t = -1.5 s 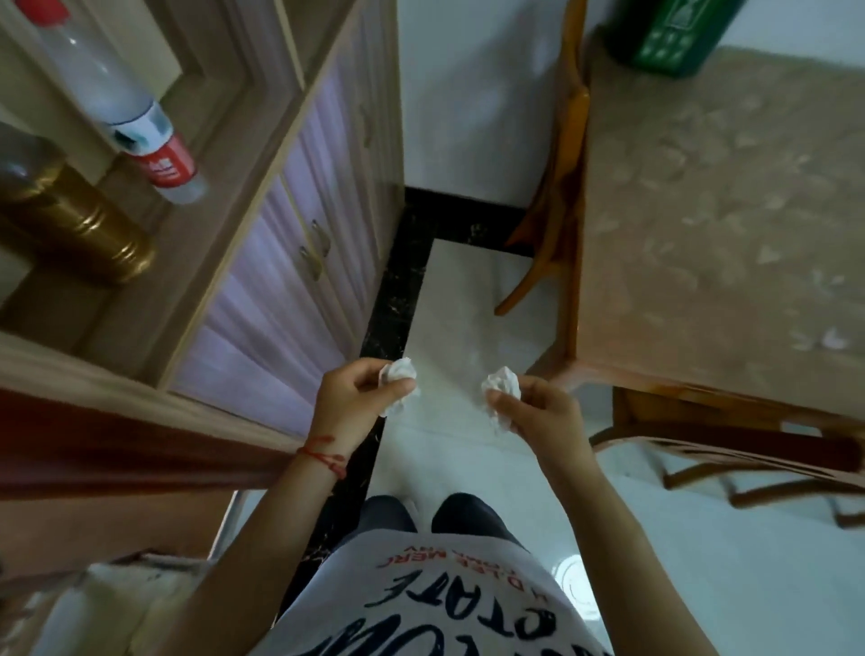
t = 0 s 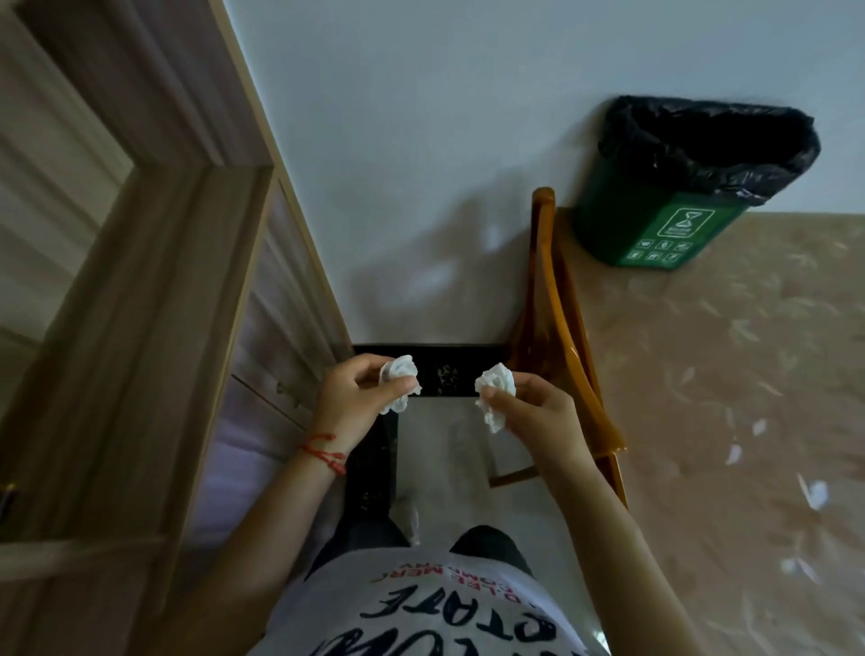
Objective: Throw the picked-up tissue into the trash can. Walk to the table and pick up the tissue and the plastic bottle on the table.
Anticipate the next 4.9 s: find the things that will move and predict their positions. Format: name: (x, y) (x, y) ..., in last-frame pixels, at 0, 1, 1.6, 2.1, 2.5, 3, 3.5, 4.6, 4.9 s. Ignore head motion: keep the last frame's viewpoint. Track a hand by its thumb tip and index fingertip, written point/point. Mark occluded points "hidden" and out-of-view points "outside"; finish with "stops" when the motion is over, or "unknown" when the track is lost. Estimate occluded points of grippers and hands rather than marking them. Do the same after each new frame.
crumpled white tissue: (495, 392) (614, 265) (658, 235) (728, 140) (723, 120) hidden hidden hidden hidden
crumpled white tissue: (400, 379) (531, 228) (593, 191) (603, 180) (605, 181) (610, 169) (673, 115) hidden hidden
left hand: (412, 379)/(407, 372) (544, 233)/(543, 220) (608, 197)/(608, 182) (619, 184)/(616, 172) (622, 185)/(617, 174) (624, 175)/(625, 159) (689, 115)/(686, 108) (622, 251)/(641, 225) (629, 294)/(662, 274)
right hand: (484, 387)/(489, 378) (607, 256)/(611, 254) (652, 224)/(658, 227) (719, 132)/(725, 135) (731, 108)/(743, 121) (668, 195)/(701, 187) (624, 248)/(659, 237) (635, 319)/(677, 313) (661, 360)/(704, 372)

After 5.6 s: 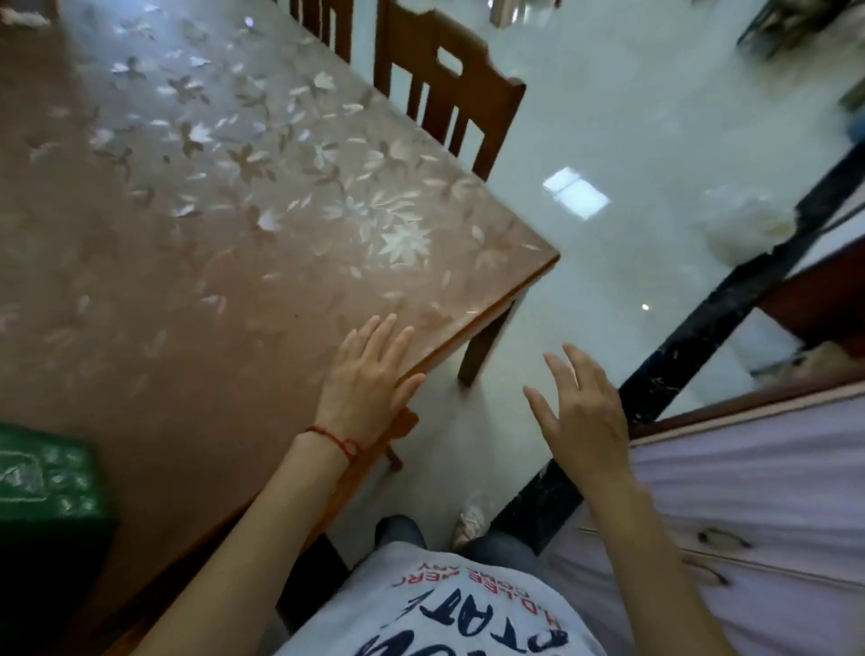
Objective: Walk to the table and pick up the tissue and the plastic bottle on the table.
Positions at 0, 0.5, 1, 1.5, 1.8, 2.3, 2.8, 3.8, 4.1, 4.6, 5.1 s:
left hand: (420, 373)/(407, 324) (615, 327)/(611, 286) (699, 264)/(700, 234) (743, 179)/(744, 155) (762, 148)/(758, 126) (753, 102)/(741, 81) (654, 73)/(634, 57) outside outside outside outside
right hand: (531, 393)/(551, 362) (694, 380)/(723, 362) (760, 317)/(787, 305) (812, 208)/(832, 202) (830, 161)/(846, 156) (819, 98)/(825, 86) (703, 50)/(700, 38) outside outside outside outside

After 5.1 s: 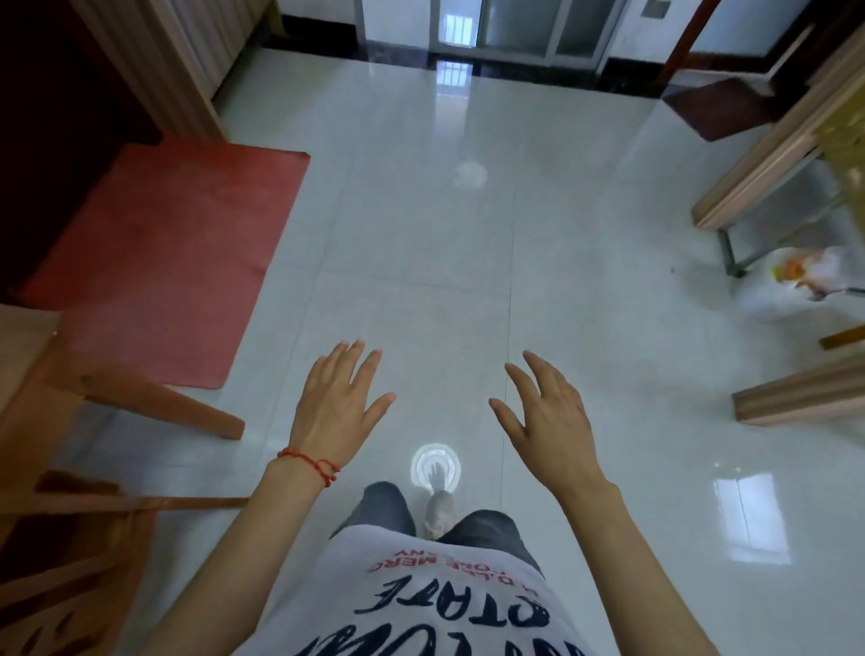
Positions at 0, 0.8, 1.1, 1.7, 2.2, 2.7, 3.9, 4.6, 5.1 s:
left hand: (389, 398)/(370, 360) (313, 137)/(297, 162) (255, 111)/(240, 145) (161, 107)/(149, 161) outside/(0, 139) outside outside outside outside
right hand: (496, 400)/(511, 369) (395, 153)/(407, 140) (335, 111)/(341, 101) (218, 82)/(208, 75) (89, 75)/(78, 66) outside outside outside outside

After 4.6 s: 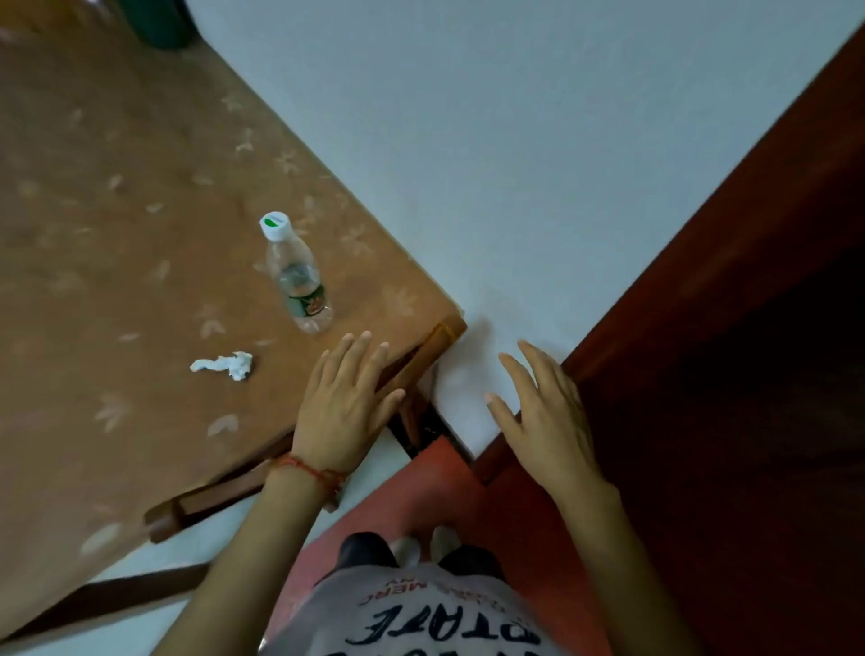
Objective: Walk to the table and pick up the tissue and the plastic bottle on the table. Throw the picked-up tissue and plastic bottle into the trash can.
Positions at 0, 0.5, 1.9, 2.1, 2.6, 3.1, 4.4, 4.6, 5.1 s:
twisted white tissue: (227, 365) (227, 365) (238, 359) (244, 359) (242, 340) (225, 345) outside outside outside
clear plastic bottle with green label: (299, 279) (299, 279) (299, 279) (299, 279) (299, 279) (296, 277) outside outside outside
left hand: (401, 388)/(379, 356) (280, 414)/(243, 398) (246, 362)/(229, 350) (247, 356)/(233, 358) (252, 341)/(246, 341) (234, 344)/(228, 344) outside outside outside
right hand: (490, 395)/(505, 358) (382, 376)/(383, 336) (324, 297)/(335, 274) (325, 297)/(336, 274) (295, 283)/(318, 236) (270, 287)/(289, 253) outside outside outside

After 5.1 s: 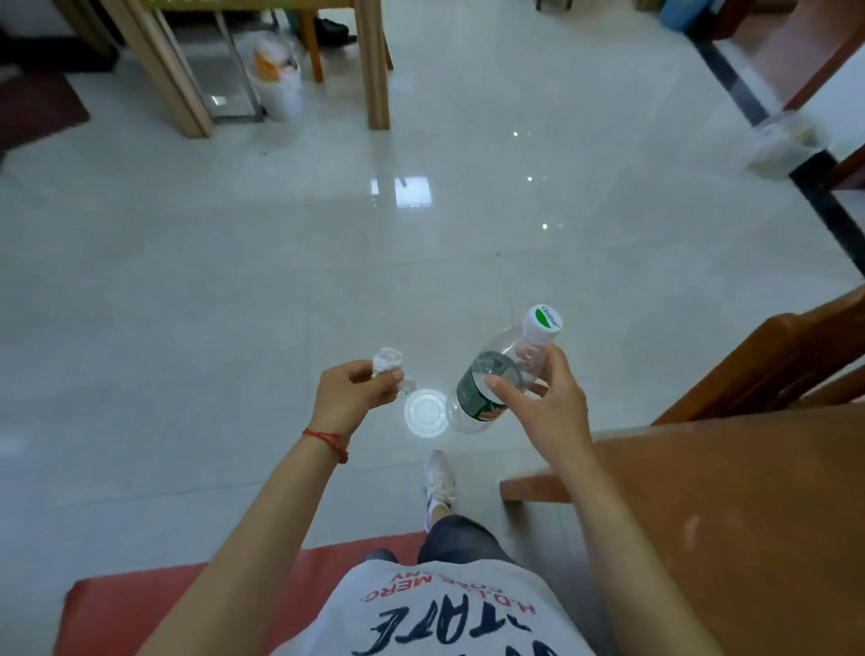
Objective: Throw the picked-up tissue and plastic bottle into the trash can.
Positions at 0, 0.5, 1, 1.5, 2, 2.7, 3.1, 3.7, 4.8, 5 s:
twisted white tissue: (391, 365) (411, 206) (438, 88) (543, 101) (673, 125) (838, 97) outside outside outside outside
clear plastic bottle with green label: (500, 373) (508, 212) (504, 115) (588, 144) (716, 167) outside outside outside outside outside
left hand: (398, 373)/(399, 373) (418, 213)/(418, 208) (443, 95)/(442, 91) (545, 106)/(539, 112) (671, 133)/(670, 131) (838, 103)/(837, 103) outside outside outside outside
right hand: (484, 377)/(514, 348) (494, 215)/(520, 189) (492, 117)/(523, 100) (579, 138)/(615, 147) (711, 159)/(743, 177) outside outside outside outside outside

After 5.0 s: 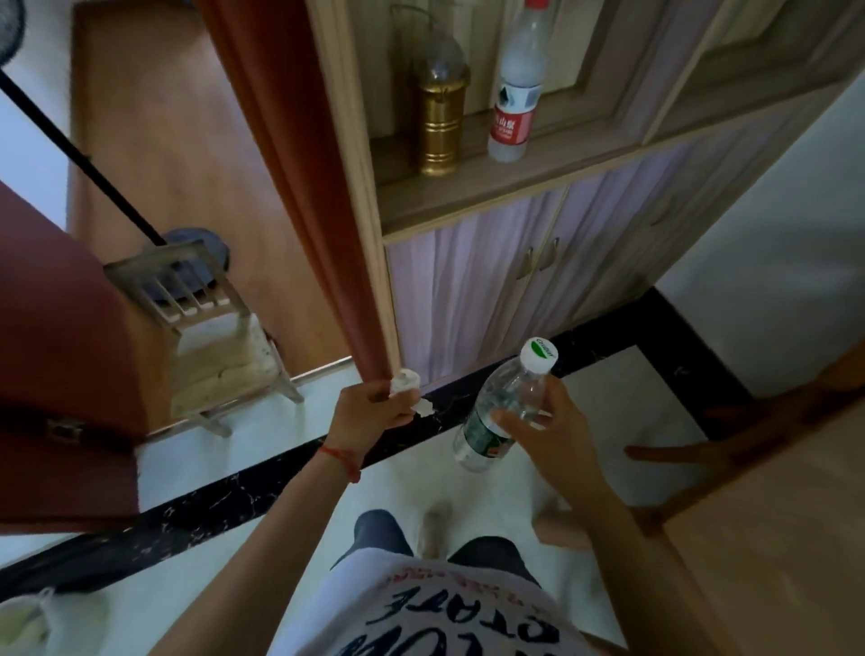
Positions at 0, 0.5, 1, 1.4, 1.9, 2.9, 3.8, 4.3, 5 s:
twisted white tissue: (408, 388) (533, 309) (619, 289) (690, 256) (789, 213) outside outside outside outside
clear plastic bottle with green label: (503, 407) (604, 370) (670, 354) (753, 308) (858, 249) outside outside outside outside
left hand: (415, 390)/(413, 390) (537, 317)/(540, 316) (618, 300)/(624, 292) (688, 267)/(696, 259) (786, 223)/(797, 215) outside outside outside outside
right hand: (493, 414)/(519, 376) (600, 366)/(633, 357) (663, 346)/(707, 350) (748, 301)/(787, 308) (853, 246)/outside outside outside outside outside

